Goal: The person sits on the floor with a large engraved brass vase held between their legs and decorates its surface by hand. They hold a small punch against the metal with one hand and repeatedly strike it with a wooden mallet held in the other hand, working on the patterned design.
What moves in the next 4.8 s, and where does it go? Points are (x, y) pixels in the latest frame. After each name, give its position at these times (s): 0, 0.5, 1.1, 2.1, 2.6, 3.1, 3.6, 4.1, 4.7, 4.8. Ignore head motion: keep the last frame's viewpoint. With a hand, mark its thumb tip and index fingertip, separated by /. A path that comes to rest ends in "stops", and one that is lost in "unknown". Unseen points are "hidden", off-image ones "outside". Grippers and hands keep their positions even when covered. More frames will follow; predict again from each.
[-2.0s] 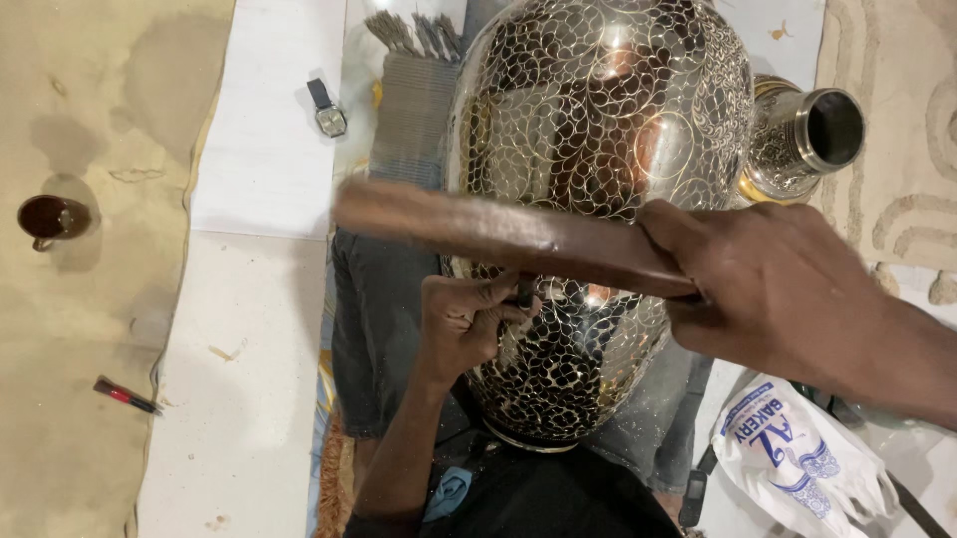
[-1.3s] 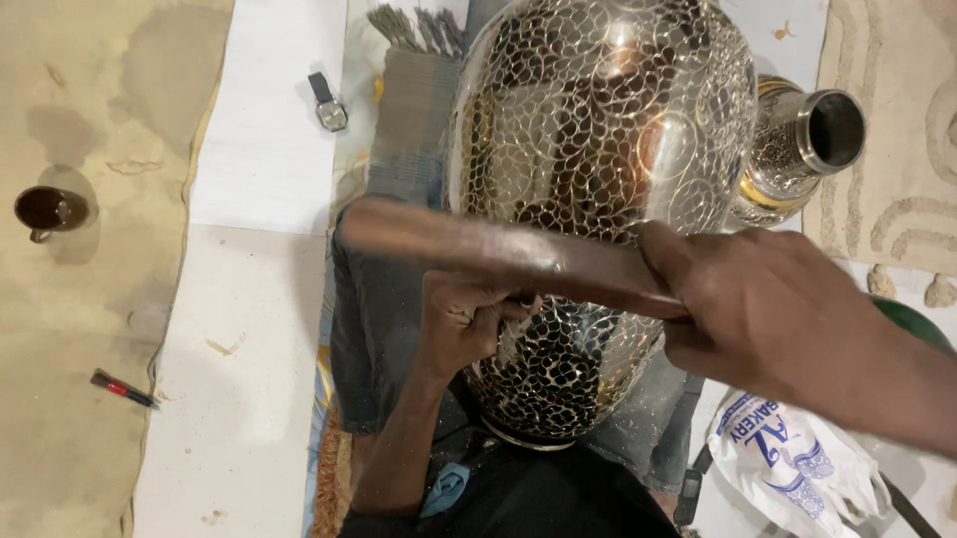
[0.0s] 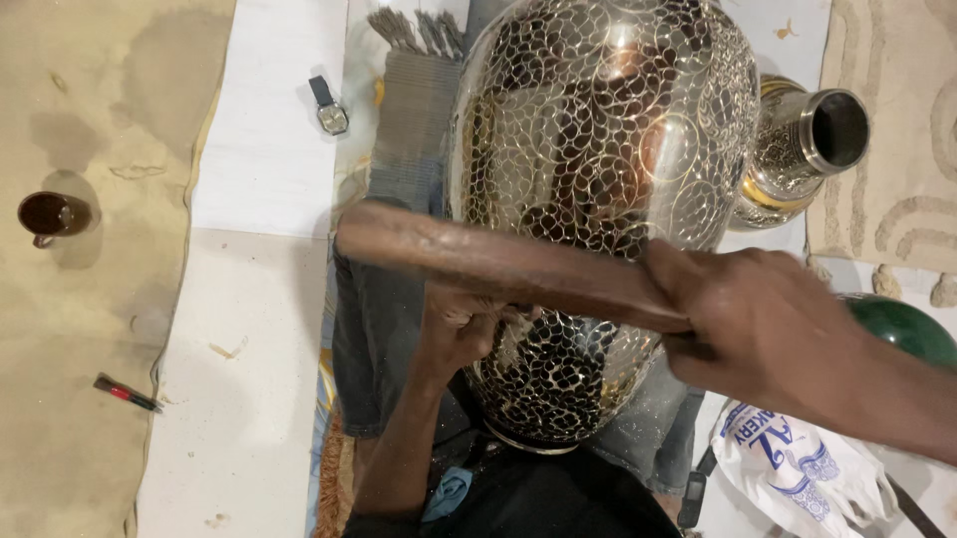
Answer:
wooden mallet stick: (519, 269) (534, 227) (502, 255) (486, 201) (479, 132) (487, 173) (512, 236) (512, 241) (514, 157) (522, 263)
small metal punch: (525, 311) (521, 284) (522, 297) (520, 280) (522, 281) (527, 280) (525, 288) (526, 293) (531, 282) (526, 305)
left hand: (512, 286)/(530, 296) (509, 280)/(524, 266) (500, 283)/(527, 281) (503, 287)/(523, 267) (510, 280)/(528, 267) (511, 282)/(526, 269) (514, 286)/(532, 274) (514, 282)/(534, 282) (513, 283)/(530, 269) (512, 289)/(536, 281)
right hand: (700, 329)/(683, 311) (668, 307)/(651, 261) (680, 291)/(656, 269) (681, 285)/(660, 262) (655, 263)/(655, 247) (672, 281)/(670, 252) (690, 294)/(665, 264) (690, 303)/(675, 279) (684, 298)/(675, 271) (703, 311)/(687, 283)

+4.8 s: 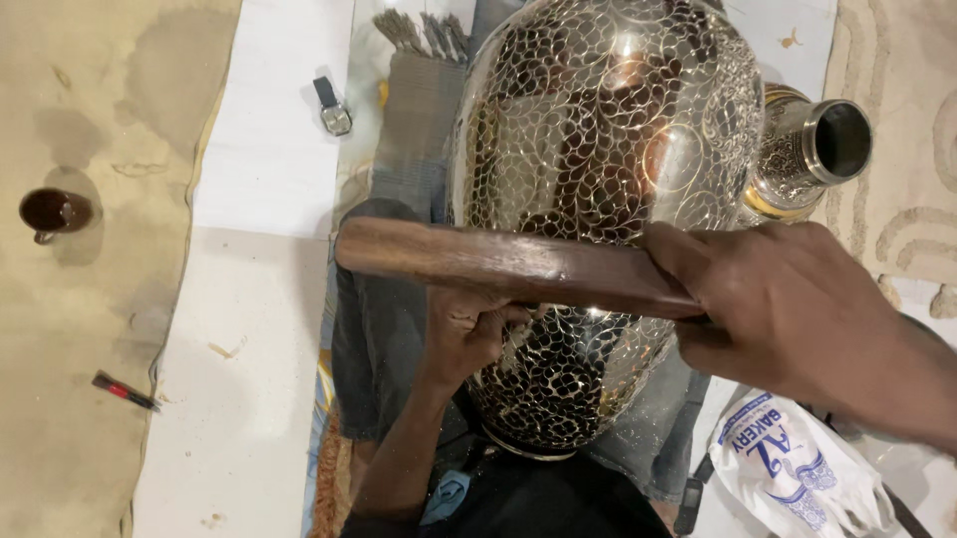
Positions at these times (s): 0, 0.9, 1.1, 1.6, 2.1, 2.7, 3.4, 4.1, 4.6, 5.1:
wooden mallet stick: (523, 267) (533, 134) (511, 201) (530, 194) (535, 253) (583, 233) (547, 216) (545, 220) (560, 230) (604, 239)
small metal punch: (526, 309) (532, 287) (534, 288) (530, 285) (519, 294) (538, 289) (544, 286) (547, 284) (541, 283) (559, 290)
right hand: (703, 320)/(688, 291) (671, 312)/(679, 292) (690, 317)/(676, 287) (688, 311)/(682, 280) (732, 326)/(707, 307) (683, 340)/(674, 287) (717, 320)/(702, 293) (702, 320)/(685, 284) (704, 343)/(694, 293) (679, 352)/(682, 297)

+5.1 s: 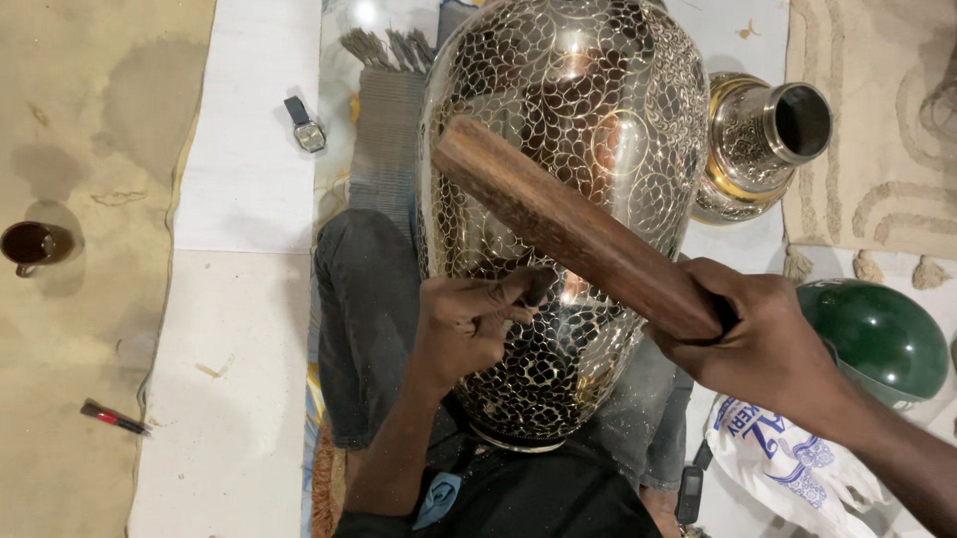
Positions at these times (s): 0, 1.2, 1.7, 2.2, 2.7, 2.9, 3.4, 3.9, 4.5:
wooden mallet stick: (577, 232) (522, 238) (530, 237) (562, 184) (564, 219) (565, 216) (559, 212) (555, 252) (582, 144)
right hand: (658, 337)/(657, 283) (690, 303)/(668, 270) (708, 306)/(685, 273) (678, 304)/(685, 263) (696, 333)/(696, 297) (697, 326)/(699, 286) (694, 327)/(700, 285) (709, 334)/(699, 284) (684, 289)/(690, 265)

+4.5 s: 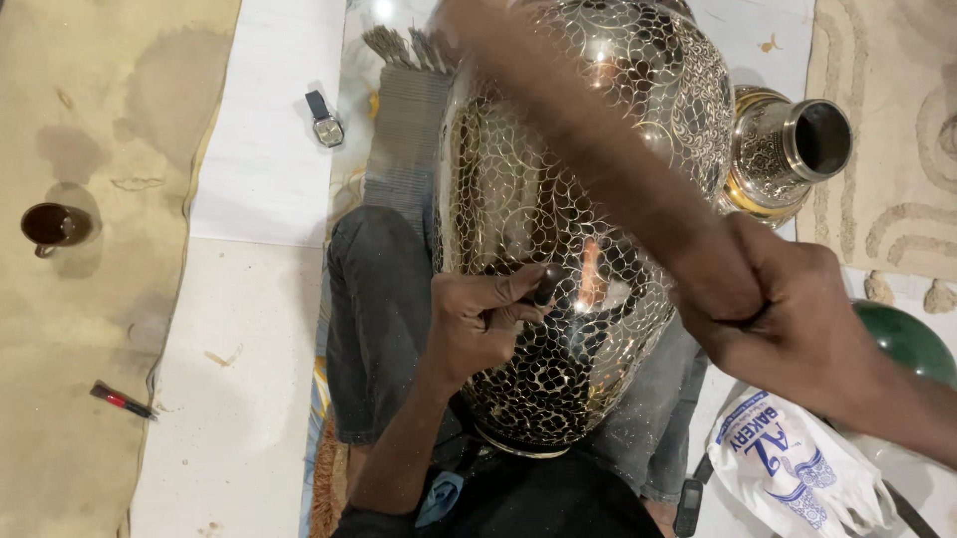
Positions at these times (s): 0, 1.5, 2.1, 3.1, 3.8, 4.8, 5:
wooden mallet stick: (601, 152) (568, 196) (601, 154) (597, 244) (602, 158) (557, 241) (567, 252)
left hand: (524, 293)/(542, 269) (519, 288)/(545, 266) (519, 298)/(538, 269) (520, 278)/(547, 266) (519, 284)/(541, 261) (503, 293)/(540, 267) (507, 289)/(540, 263)
right hand: (696, 303)/(704, 278) (717, 317)/(718, 287) (696, 315)/(703, 282) (678, 345)/(682, 293) (704, 315)/(705, 292) (717, 319)/(697, 281) (715, 348)/(702, 298)

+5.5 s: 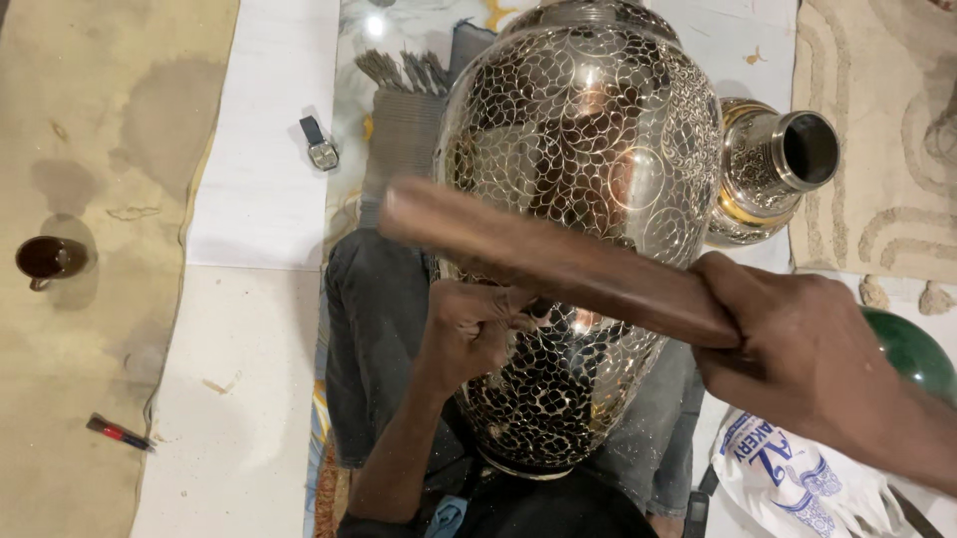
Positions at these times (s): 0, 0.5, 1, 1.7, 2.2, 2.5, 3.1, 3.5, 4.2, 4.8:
wooden mallet stick: (562, 265) (589, 240) (700, 350) (664, 381) (652, 376) (656, 361) (593, 293) (554, 266) (519, 220) (503, 235)
small metal punch: (538, 308) (491, 256) (455, 258) (314, 342) (550, 267) (545, 281) (527, 308) (516, 317) (515, 313) (520, 326)
large engraved brass vase: (570, 238) (570, 238) (577, 233) (557, 229) (553, 241) (552, 222) stops
left hand: (507, 303)/(539, 278) (488, 275)/(507, 250) (476, 281)/(455, 231) (349, 342)/(325, 319) (570, 301)/(561, 252) (563, 299)/(563, 267) (532, 321)/(541, 288) (505, 318)/(512, 293) (506, 333)/(508, 289) (508, 330)/(514, 294)
right hand: (715, 353)/(715, 312) (680, 357)/(683, 318) (608, 450)/(623, 425) (569, 450)/(583, 435) (586, 415)/(596, 403) (588, 403)/(595, 397) (599, 370)/(609, 347) (683, 358)/(679, 283) (696, 319)/(688, 278) (681, 324)/(673, 284)

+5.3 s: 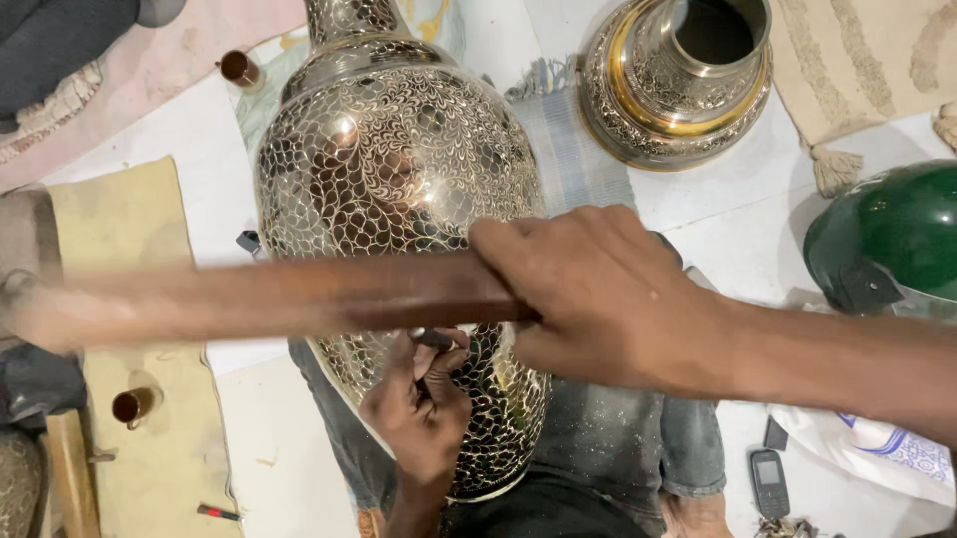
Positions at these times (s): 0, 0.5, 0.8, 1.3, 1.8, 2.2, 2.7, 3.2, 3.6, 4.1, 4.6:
wooden mallet stick: (277, 299) (264, 285) (263, 234) (282, 294) (281, 245) (401, 321) (391, 305) (394, 305) (344, 267) (361, 272) (350, 239)
left hand: (430, 360)/(422, 331) (437, 372)/(429, 321) (440, 372)/(431, 319) (435, 363)/(434, 330) (434, 361)/(422, 310) (430, 361)/(435, 324) (430, 363)/(429, 310) (427, 361)/(421, 309) (428, 367)/(432, 315) (428, 362)/(425, 302) (428, 361)/(438, 313)
right hand: (543, 310)/(512, 282) (540, 311)/(522, 278) (543, 310)/(531, 280) (550, 315)/(532, 269) (557, 309)/(542, 261) (562, 316)/(543, 268) (580, 309)/(554, 268) (577, 311)/(555, 271) (561, 308)/(550, 265) (575, 313)/(559, 266) (572, 305)/(559, 257)

